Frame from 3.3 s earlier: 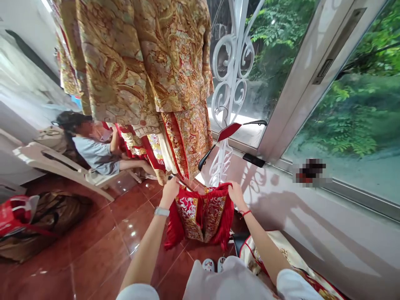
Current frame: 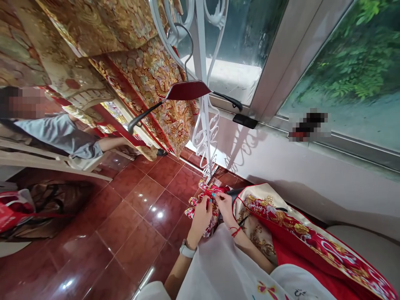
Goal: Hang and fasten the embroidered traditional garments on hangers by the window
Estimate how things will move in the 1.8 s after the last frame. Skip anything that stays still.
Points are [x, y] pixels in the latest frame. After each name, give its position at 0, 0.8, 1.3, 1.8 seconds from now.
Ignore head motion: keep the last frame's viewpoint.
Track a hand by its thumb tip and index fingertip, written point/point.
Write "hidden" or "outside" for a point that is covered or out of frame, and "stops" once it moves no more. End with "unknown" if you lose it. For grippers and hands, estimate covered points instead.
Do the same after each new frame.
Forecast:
right hand: [213, 196]/[214, 200] [215, 212]/[218, 218] [212, 214]/[214, 220] [211, 212]/[213, 217]

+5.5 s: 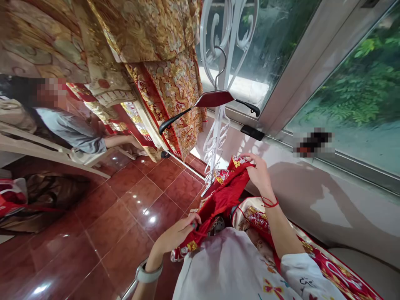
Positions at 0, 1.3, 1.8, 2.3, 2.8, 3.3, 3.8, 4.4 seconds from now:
red embroidered skirt with drawstring: [216, 203] [215, 196] [198, 181] [199, 162] [209, 161] [207, 163] [211, 164] [218, 161]
left hand: [196, 224]/[202, 225] [179, 200]/[182, 188] unknown
right hand: [249, 170]/[240, 159] [264, 164]/[263, 138] [253, 140]/[260, 104] [252, 128]/[248, 108] [251, 139]/[242, 124] [265, 134]/[255, 115] [261, 136]/[251, 115] [278, 133]/[261, 121]

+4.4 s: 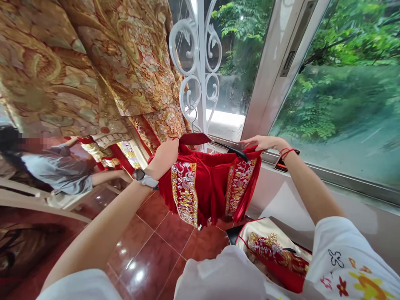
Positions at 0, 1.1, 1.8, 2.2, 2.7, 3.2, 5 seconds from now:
red embroidered skirt with drawstring: [206, 185] [206, 185] [208, 180] [208, 179] [201, 187] [198, 181] [190, 186]
left hand: [173, 149]/[176, 145] [174, 149]/[178, 146] [176, 148]/[178, 148] [177, 148]/[179, 148] [175, 150]/[179, 146] [177, 138]/[183, 132] unknown

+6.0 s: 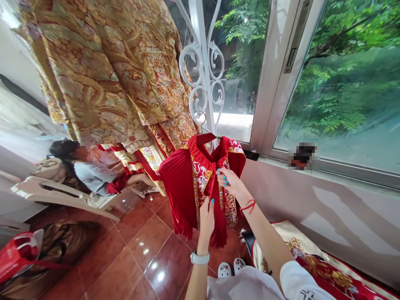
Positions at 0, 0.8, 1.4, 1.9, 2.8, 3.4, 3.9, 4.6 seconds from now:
red embroidered skirt with drawstring: [203, 185] [203, 177] [201, 184] [204, 190] [201, 192] [196, 202] [201, 189] [199, 194]
left hand: [212, 199]/[213, 195] [220, 208]/[223, 212] [199, 205]/[201, 208] [191, 145]/[189, 152] unknown
right hand: [215, 168]/[219, 174] [209, 183]/[213, 187] [199, 161]/[207, 166] [204, 167]/[210, 174] [217, 176]/[221, 184] [212, 174]/[218, 180] [216, 159]/[222, 167] [228, 168]/[233, 179]

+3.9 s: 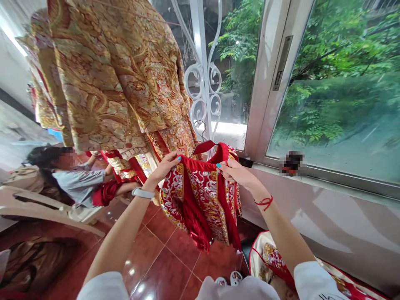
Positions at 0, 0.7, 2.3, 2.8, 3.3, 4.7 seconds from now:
red embroidered skirt with drawstring: [200, 196] [198, 201] [201, 191] [208, 196] [210, 195] [210, 190]
left hand: [183, 159]/[183, 161] [197, 167]/[198, 170] [214, 225]/[216, 220] [193, 158]/[193, 155] [187, 154]/[188, 152] [216, 214]/[215, 214]
right hand: [215, 166]/[220, 174] [226, 175]/[230, 186] [193, 164]/[198, 168] [195, 171]/[202, 174] [201, 180]/[210, 183] [216, 178]/[211, 179]

